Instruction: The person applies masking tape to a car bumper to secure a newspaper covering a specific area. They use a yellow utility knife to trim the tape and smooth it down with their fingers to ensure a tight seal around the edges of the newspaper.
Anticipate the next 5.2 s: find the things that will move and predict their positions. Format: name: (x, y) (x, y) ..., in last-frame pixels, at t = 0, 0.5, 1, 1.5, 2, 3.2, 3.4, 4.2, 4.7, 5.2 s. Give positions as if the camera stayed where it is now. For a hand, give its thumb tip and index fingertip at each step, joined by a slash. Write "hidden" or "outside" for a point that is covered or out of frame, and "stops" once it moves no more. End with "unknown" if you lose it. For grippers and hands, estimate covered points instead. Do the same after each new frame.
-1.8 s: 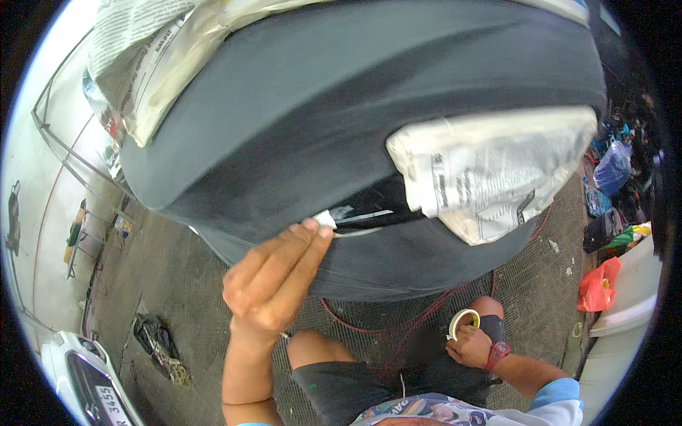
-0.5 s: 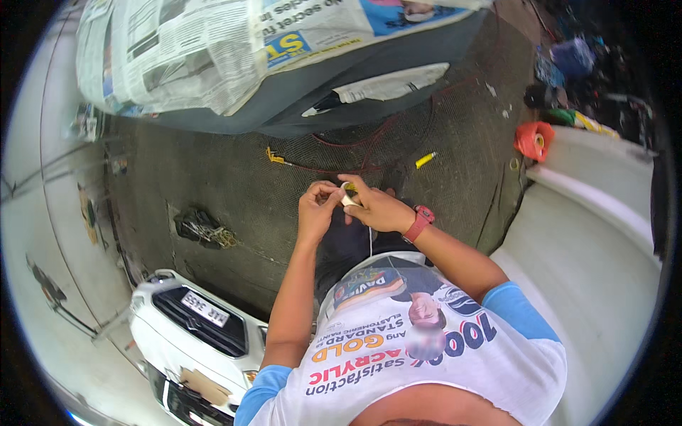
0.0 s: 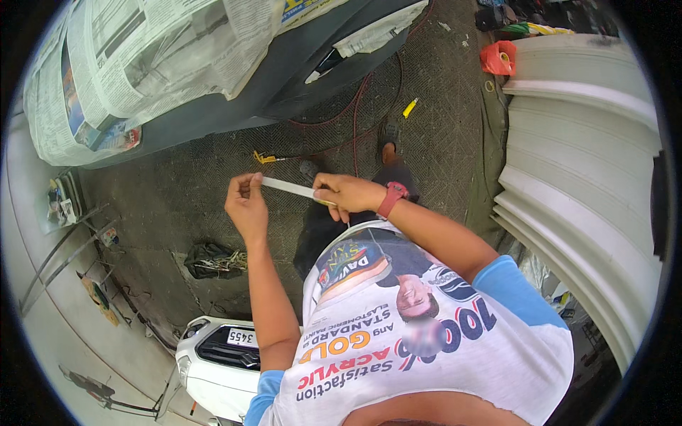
masking tape roll: (326, 198) (344, 148) (371, 95) (357, 64) (355, 60) (359, 56) (360, 55) (368, 50) stops
masking tape strip: (287, 187) (307, 183) (335, 108) (328, 79) (324, 73) (325, 69) (326, 69) (330, 64) (335, 58) hidden
left hand: (259, 173)/(258, 178) (307, 187)/(306, 180) (321, 108)/(319, 107) (318, 87)/(311, 91) (315, 81)/(303, 95) (337, 99)/(325, 85) (338, 104)/(329, 85) (342, 110)/(338, 86) (344, 102)/(341, 78) (344, 95)/(342, 72)
right hand: (316, 196)/(318, 197) (316, 182)/(316, 155) (347, 110)/(354, 110) (336, 68)/(344, 66) (333, 60)/(342, 57) (338, 59)/(343, 56) (338, 60)/(342, 57) (338, 55)/(344, 54) (342, 56)/(345, 53) (345, 55)/(348, 52)

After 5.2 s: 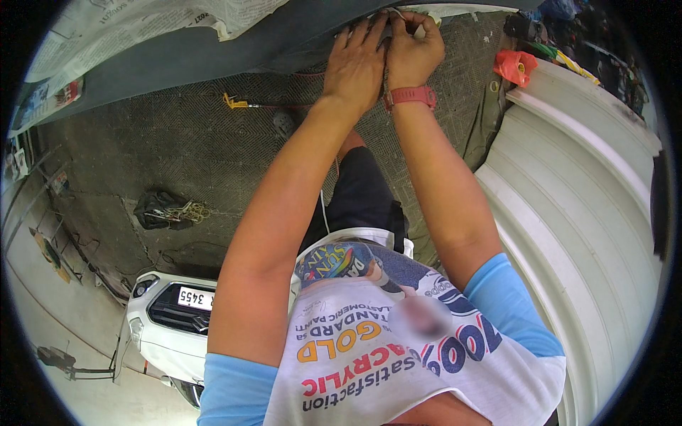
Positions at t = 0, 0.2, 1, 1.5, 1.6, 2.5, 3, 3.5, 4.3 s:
masking tape roll: (433, 23) (433, 23) (429, 27) (450, 32) (451, 32) (455, 37) (349, 107) (318, 161) (374, 95)
masking tape strip: hidden hidden hidden hidden hidden (389, 13) (372, 21) stops
masking tape strip: hidden hidden hidden hidden hidden hidden hidden (299, 136) (335, 111)
left hand: (375, 63)/(382, 34) (376, 63)/(384, 32) (381, 59)/(390, 22) (385, 62)/(391, 20) (383, 63)/(388, 21) (367, 69)/(374, 39) (338, 94)/(333, 82) (292, 116)/(284, 116) (333, 111)/(334, 98)
right hand: (397, 17)/(403, 16) (397, 17)/(401, 14) (394, 26)/(396, 12) (397, 21)/(411, 19) (399, 18)/(411, 17) (405, 16)/(421, 19) (338, 123)/(352, 88) (308, 146)/(302, 145) (338, 111)/(342, 96)

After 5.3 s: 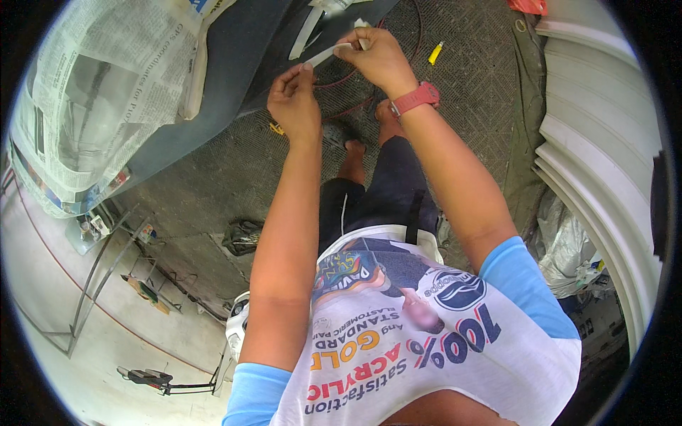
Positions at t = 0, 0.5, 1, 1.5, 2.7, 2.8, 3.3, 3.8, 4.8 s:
masking tape roll: (364, 34) (381, 13) (380, 11) (381, 7) (386, 12) (385, 12) (345, 61) (359, 98) (387, 11)
masking tape strip: (323, 56) (313, 38) (312, 35) (310, 37) hidden hidden (310, 32) stops
small masking tape piece: hidden hidden hidden hidden hidden hidden hidden (315, 91) (314, 17)
left hand: (307, 65)/(303, 66) (304, 50)/(301, 56) (304, 48)/(301, 57) (303, 54)/(309, 67) (318, 19)/(320, 6) (316, 18)/(325, 5) (328, 64)/(326, 56) (315, 86)/(313, 87) (321, 62)/(316, 57)
right hand: (335, 52)/(341, 47) (322, 25)/(331, 20) (322, 22)/(330, 17) (324, 17)/(347, 13) (333, 10)/(347, 10) (332, 10)/(346, 10) (340, 72)/(347, 41) (335, 110)/(341, 100) (309, 18)/(323, 17)

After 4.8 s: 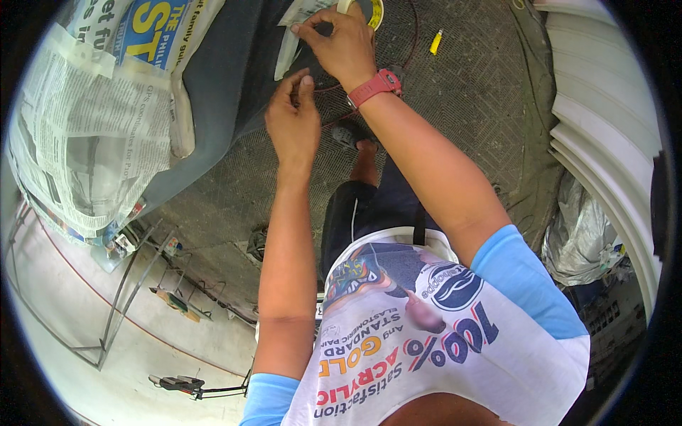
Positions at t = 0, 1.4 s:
left hand: (308, 78)/(304, 72) (299, 39)/(294, 25)
right hand: (290, 33)/(305, 29) (307, 17)/(321, 8)

